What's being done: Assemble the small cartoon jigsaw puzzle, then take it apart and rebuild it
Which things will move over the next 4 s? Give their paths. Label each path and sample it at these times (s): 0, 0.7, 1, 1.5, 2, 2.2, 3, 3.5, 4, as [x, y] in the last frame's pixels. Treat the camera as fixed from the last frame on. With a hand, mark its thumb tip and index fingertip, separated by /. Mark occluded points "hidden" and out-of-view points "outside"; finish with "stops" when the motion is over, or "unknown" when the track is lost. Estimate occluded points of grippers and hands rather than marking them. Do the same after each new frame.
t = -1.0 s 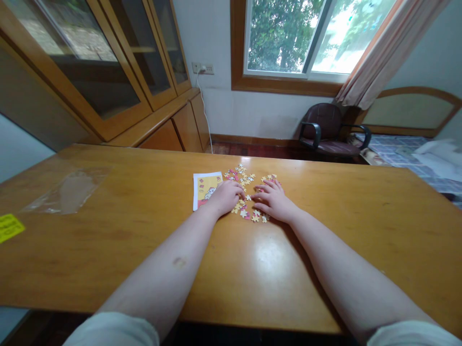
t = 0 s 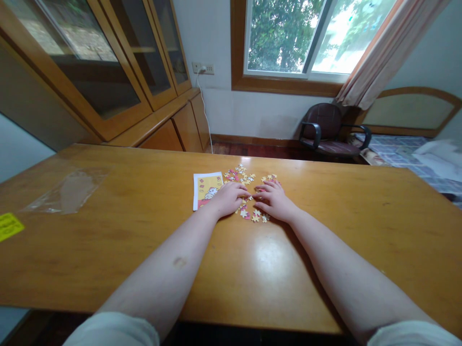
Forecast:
pale yellow jigsaw piece: [265, 218] [265, 218] [265, 218] [265, 218] [265, 218] [265, 218] [265, 216] [260, 203] [255, 203]
left hand: [240, 197]/[251, 197] [243, 199]/[253, 194] [241, 198]/[249, 190] [237, 193]/[244, 188] [237, 193]/[245, 189] [237, 193]/[246, 189] [237, 193]/[244, 193] [237, 193]/[245, 191] [243, 206]/[253, 204]
right hand: [255, 204]/[252, 198] [257, 197]/[257, 197] [253, 209]/[248, 201] [255, 214]/[252, 207] [254, 210]/[258, 208] [256, 203]/[260, 203] [264, 222]/[262, 213] [258, 203]/[261, 203] [260, 217]/[263, 211]

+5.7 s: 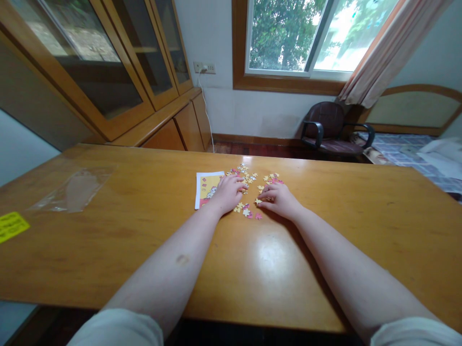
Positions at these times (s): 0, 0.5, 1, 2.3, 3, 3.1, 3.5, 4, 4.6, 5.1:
left hand: [239, 192]/[247, 190] [242, 197]/[251, 197] [241, 194]/[248, 195] [233, 183]/[241, 180] [237, 191]/[246, 193] [236, 189]/[244, 190] [232, 185]/[237, 186] [232, 184]/[238, 185] [237, 192]/[236, 197] [234, 186]/[239, 189]
right hand: [257, 205]/[257, 201] [257, 209]/[262, 214] [253, 217]/[253, 217] [254, 207]/[254, 207] [251, 211]/[247, 201] [249, 220]/[242, 203] [255, 201]/[257, 201] [250, 212]/[247, 207] [256, 198]/[257, 199] [249, 218]/[243, 204]

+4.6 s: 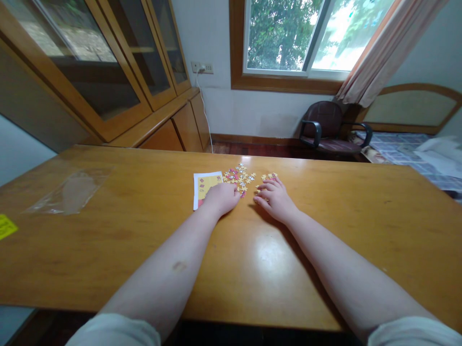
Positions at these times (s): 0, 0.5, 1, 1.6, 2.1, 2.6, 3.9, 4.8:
bunch of yellow and pink jigsaw pieces: [273, 182] [273, 182] [273, 182] [273, 182] [273, 182] [273, 182] [269, 187] [260, 203]
left hand: [236, 192]/[235, 198] [233, 186]/[237, 189] [242, 197]/[242, 200] [242, 199]/[248, 199] [243, 200]/[254, 201] [241, 197]/[248, 198] [253, 203]/[258, 198] [223, 184]/[224, 177]
right hand: [254, 198]/[255, 199] [248, 218]/[241, 204] [250, 213]/[245, 205] [254, 197]/[254, 199] [263, 194]/[258, 195] [251, 212]/[251, 208] [266, 185]/[273, 174] [257, 209]/[252, 190]

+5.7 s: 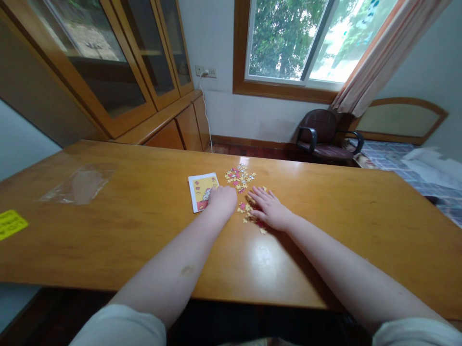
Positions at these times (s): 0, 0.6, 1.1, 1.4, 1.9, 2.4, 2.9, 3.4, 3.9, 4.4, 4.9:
bunch of yellow, white and pink jigsaw pieces: [240, 177] [240, 177] [237, 174] [235, 172] [240, 166] [243, 171] stops
left hand: [232, 196]/[231, 197] [239, 194]/[244, 194] [228, 185]/[232, 183] [226, 184]/[227, 174] [225, 182]/[224, 172] [234, 187]/[239, 179] [242, 191]/[247, 184] [242, 189]/[247, 186] [242, 189]/[244, 193] [234, 197]/[240, 195] [238, 198]/[241, 196]
right hand: [248, 216]/[246, 196] [252, 202]/[247, 194] [237, 188]/[243, 168] [231, 183]/[237, 165] [233, 175]/[230, 166] [259, 184]/[253, 178] [268, 196]/[266, 198] [269, 192]/[266, 194] [269, 190]/[267, 192] [272, 187]/[267, 191] [272, 186]/[267, 192]

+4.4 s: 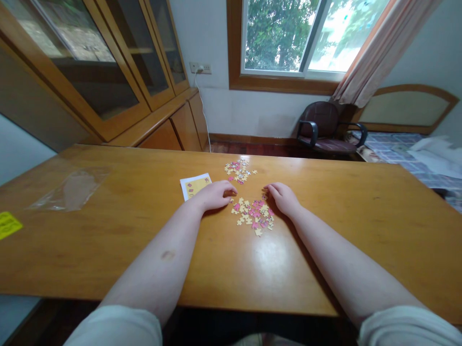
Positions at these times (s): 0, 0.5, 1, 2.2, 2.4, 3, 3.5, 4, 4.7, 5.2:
left hand: [229, 198]/[236, 195] [234, 199]/[237, 196] [229, 203]/[234, 199] [231, 197]/[232, 195] [235, 195]/[238, 194] [245, 216]/[244, 216] [247, 215]/[251, 212] [255, 227]/[259, 222] [246, 226]/[250, 227] [252, 231]/[262, 226]
right hand: [269, 186]/[264, 191] [269, 186]/[264, 191] [269, 186]/[264, 191] [270, 186]/[265, 192] [270, 187]/[267, 196] [266, 193]/[268, 208] [268, 188]/[270, 204] [264, 191]/[271, 201] [258, 211]/[268, 211] [276, 232]/[283, 225]

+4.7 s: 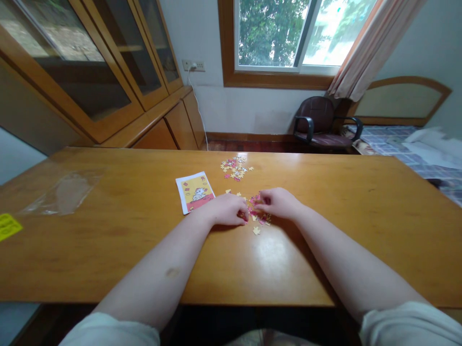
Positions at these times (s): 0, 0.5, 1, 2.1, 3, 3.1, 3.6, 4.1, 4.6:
pink jigsaw piece: hidden [257, 219] [248, 227] [248, 227] [248, 227] [248, 227] [248, 227] hidden hidden
left hand: [244, 223]/[248, 224] [250, 227]/[260, 222] unknown
right hand: [255, 207]/[266, 207] [274, 228]/[280, 220] [272, 235]/[260, 232] [277, 235]/[276, 237] [267, 219]/[259, 216] [265, 211]/[258, 203] [262, 209]/[257, 199] [266, 215]/[257, 214] [267, 213]/[259, 211]

